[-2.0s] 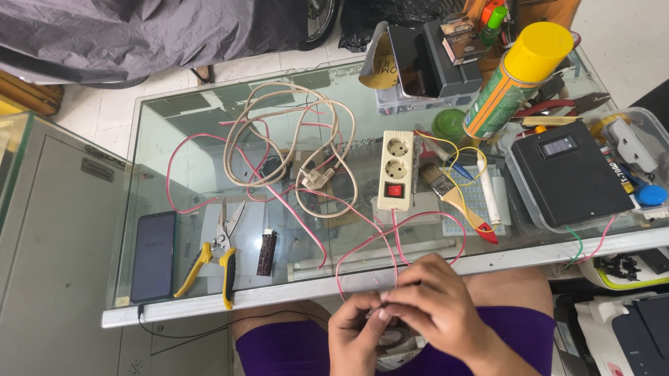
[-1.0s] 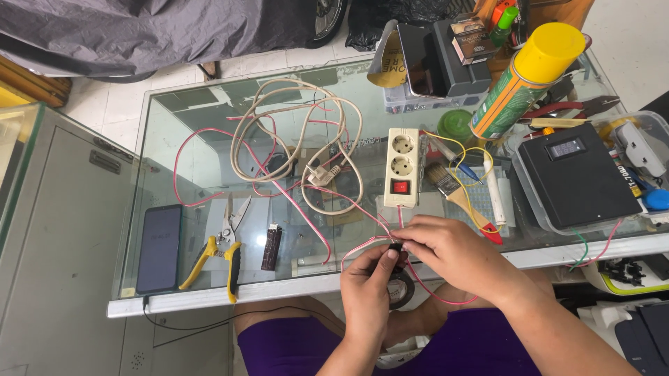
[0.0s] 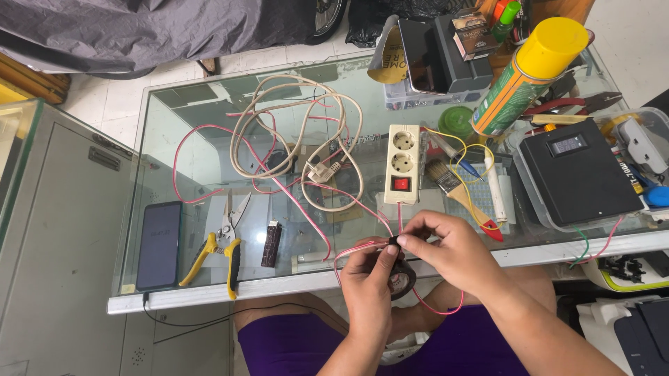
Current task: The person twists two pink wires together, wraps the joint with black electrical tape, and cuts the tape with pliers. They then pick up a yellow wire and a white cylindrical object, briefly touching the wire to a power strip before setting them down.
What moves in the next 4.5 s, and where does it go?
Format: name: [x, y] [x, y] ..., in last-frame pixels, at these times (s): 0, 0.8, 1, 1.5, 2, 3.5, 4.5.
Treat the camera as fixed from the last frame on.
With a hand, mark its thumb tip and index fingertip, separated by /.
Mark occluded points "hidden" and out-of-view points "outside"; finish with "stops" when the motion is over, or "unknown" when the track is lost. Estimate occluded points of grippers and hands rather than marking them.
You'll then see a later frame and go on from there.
black electrical tape roll: [400, 280] [400, 279] [400, 279] [399, 249] [388, 278] [377, 205] [401, 284]
spliced pink wires: [394, 241] [398, 248] [399, 253] [399, 254] [389, 273] [404, 235] [408, 244]
left hand: [393, 248]/[392, 246] [398, 254]/[397, 256] [399, 258]/[393, 257] [392, 276]/[393, 244] [362, 283]/[389, 252] [381, 229]/[380, 210] [391, 309]/[384, 299]
right hand: [401, 240]/[404, 241] [406, 255]/[405, 253] [407, 260]/[401, 256] [407, 250]/[404, 251] [393, 266]/[390, 272] [418, 255]/[426, 239] [419, 240]/[420, 248]

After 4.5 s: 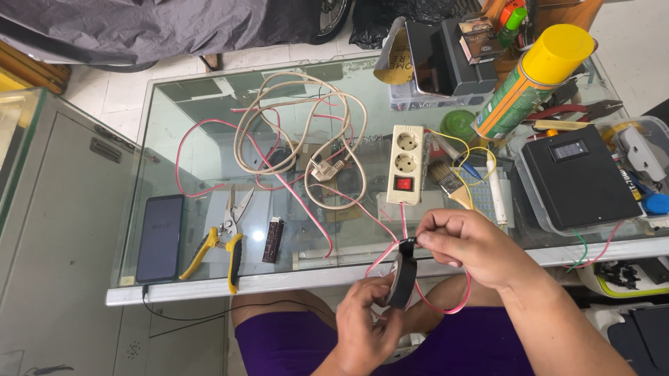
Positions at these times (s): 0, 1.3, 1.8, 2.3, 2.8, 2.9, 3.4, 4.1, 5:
black electrical tape roll: [401, 281] [408, 291] [408, 285] [406, 301] [382, 239] [383, 233] [378, 238] [391, 247] [384, 264]
spliced pink wires: [410, 242] [410, 264] [405, 272] [399, 288] [401, 272] [403, 269] [404, 239] [407, 256] [390, 261]
left hand: [391, 306]/[384, 296] [394, 271]/[397, 269] [390, 278]/[391, 283] [388, 243]/[401, 246] [379, 242]/[373, 220] [376, 241]/[368, 217] [384, 264]/[353, 229] [385, 313]/[390, 300] [379, 264]/[379, 260]
right hand: [421, 238]/[422, 246] [419, 273]/[417, 257] [413, 272]/[414, 270] [402, 290]/[397, 283] [406, 281]/[409, 273] [408, 272]/[411, 269] [408, 237]/[419, 248] [419, 245]/[417, 253] [399, 266]/[392, 258]

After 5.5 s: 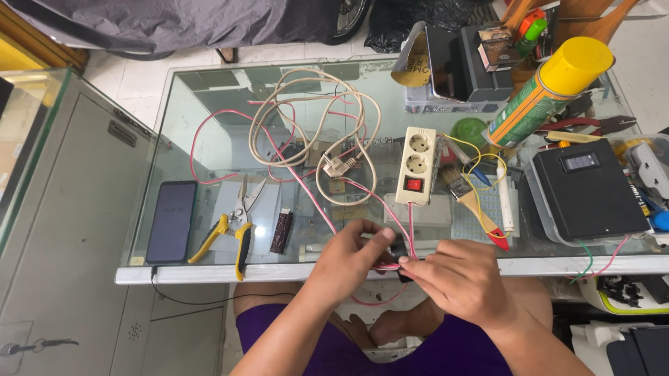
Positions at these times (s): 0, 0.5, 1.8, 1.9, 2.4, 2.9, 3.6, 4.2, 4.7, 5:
black electrical tape roll: [400, 257] [394, 232] [398, 287] [398, 288] [405, 289] [402, 252] [387, 239] [388, 215] [399, 228] [391, 263]
spliced pink wires: [400, 265] [408, 264] [408, 262] [409, 262] [411, 264] [405, 247] [396, 262] [411, 246] [417, 236] [413, 244]
left hand: [392, 234]/[386, 237] [395, 238]/[377, 207] [381, 301]/[385, 290] [399, 324]/[386, 291] [397, 264]/[392, 262] [374, 256]/[381, 245] [388, 226]/[381, 251] [379, 225]/[375, 244] [397, 256]/[399, 246] [377, 292]/[383, 270]
right hand: [405, 266]/[406, 263] [412, 265]/[420, 261] [414, 271]/[414, 271] [416, 270]/[417, 271] [416, 274]/[417, 259] [419, 249]/[418, 246] [400, 272]/[402, 268] [416, 256]/[424, 252] [416, 239]/[426, 243] [419, 239]/[411, 248]

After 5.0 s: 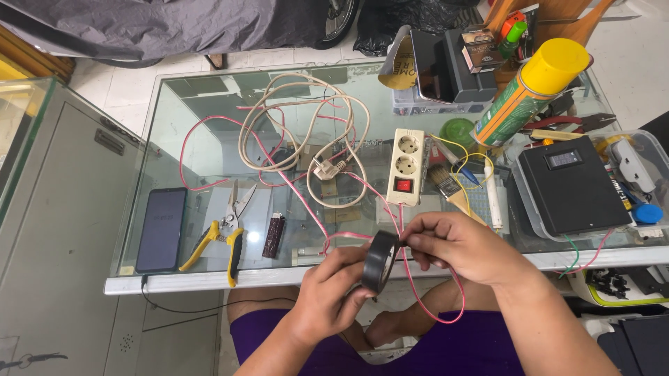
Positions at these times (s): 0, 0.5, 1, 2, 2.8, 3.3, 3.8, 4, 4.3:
black electrical tape roll: [380, 261] [385, 281] [375, 256] [364, 223] [370, 218] [377, 219] [366, 216] [364, 225] [355, 225]
spliced pink wires: [402, 242] [399, 250] [399, 243] [366, 202] [374, 195] [373, 198] [369, 198] stops
yellow-handled pliers: [228, 225] [228, 225] [228, 225] [228, 225] [296, 248] [322, 218] stops
left hand: [367, 290]/[373, 269] [362, 291]/[373, 286] [394, 275]/[383, 261] [293, 249]/[263, 226] [285, 276]/[275, 234] [305, 238]/[309, 206] [299, 226]/[301, 206] [297, 224]/[299, 201] [298, 218]/[300, 198]
right hand: [408, 237]/[401, 246] [407, 244]/[405, 250] [404, 246]/[401, 245] [376, 208]/[375, 204] [383, 199]/[377, 197] [377, 198]/[370, 198] [376, 195]/[370, 196] [375, 197]/[368, 199] [376, 201]/[369, 201]

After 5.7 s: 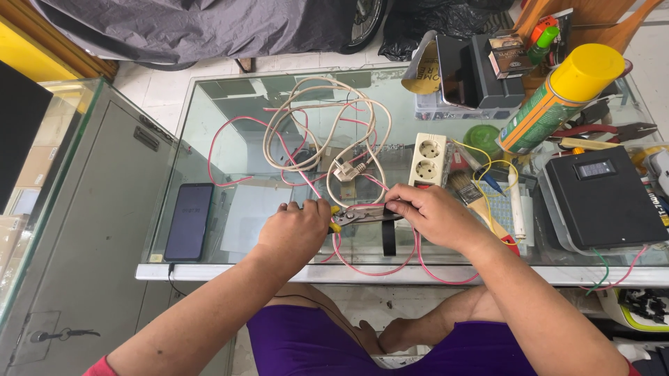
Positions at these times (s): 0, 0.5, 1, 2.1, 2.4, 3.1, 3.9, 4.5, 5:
spliced pink wires: [387, 206] [401, 177] [421, 196] [412, 230] [409, 233] [398, 234] [413, 254] [402, 248] [405, 256]
yellow-handled pliers: [341, 217] [336, 219] [251, 221] [261, 214] stops
left hand: [310, 221]/[311, 212] [314, 243]/[311, 214] [270, 232]/[228, 225] [404, 232]/[403, 244] [401, 229]/[401, 242] [397, 241]/[394, 241] [406, 252]/[408, 246] [394, 252]/[385, 255] [400, 249]/[384, 262]
right hand: [391, 201]/[386, 204] [403, 179]/[397, 177] [428, 200]/[427, 197] [422, 236]/[417, 235] [417, 233]/[420, 238] [407, 245]/[415, 252] [415, 246]/[410, 257] [410, 244]/[406, 255] [412, 259]/[412, 254]

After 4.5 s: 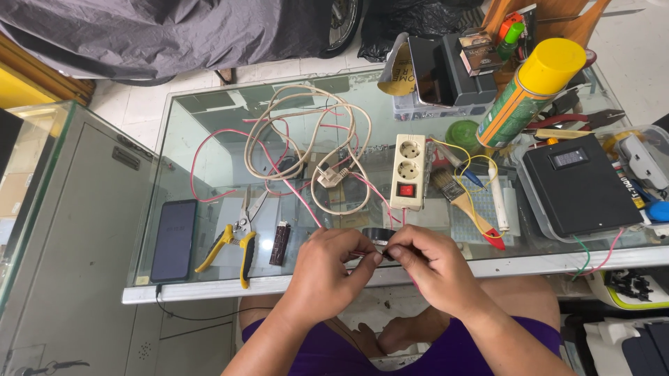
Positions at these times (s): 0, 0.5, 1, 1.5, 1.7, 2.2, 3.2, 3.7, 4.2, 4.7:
spliced pink wires: [384, 253] [388, 260] [389, 257] [395, 245] [395, 249] [384, 250] [397, 254] [408, 270] [395, 273] [402, 274]
left hand: [376, 257]/[368, 261] [382, 253]/[368, 268] [384, 246]/[361, 265] [384, 242]/[371, 256] [386, 246]/[376, 261] [376, 237]/[371, 259] [364, 252]/[366, 267] [396, 273]/[390, 285] [379, 272]/[376, 300] [401, 275]/[387, 297]
right hand: [391, 248]/[389, 259] [395, 262]/[394, 258] [403, 262]/[395, 258] [414, 233]/[389, 247] [392, 239]/[401, 268] [395, 261]/[403, 263] [418, 264]/[408, 249] [418, 285]/[411, 269] [405, 263]/[415, 267] [410, 266]/[410, 264]

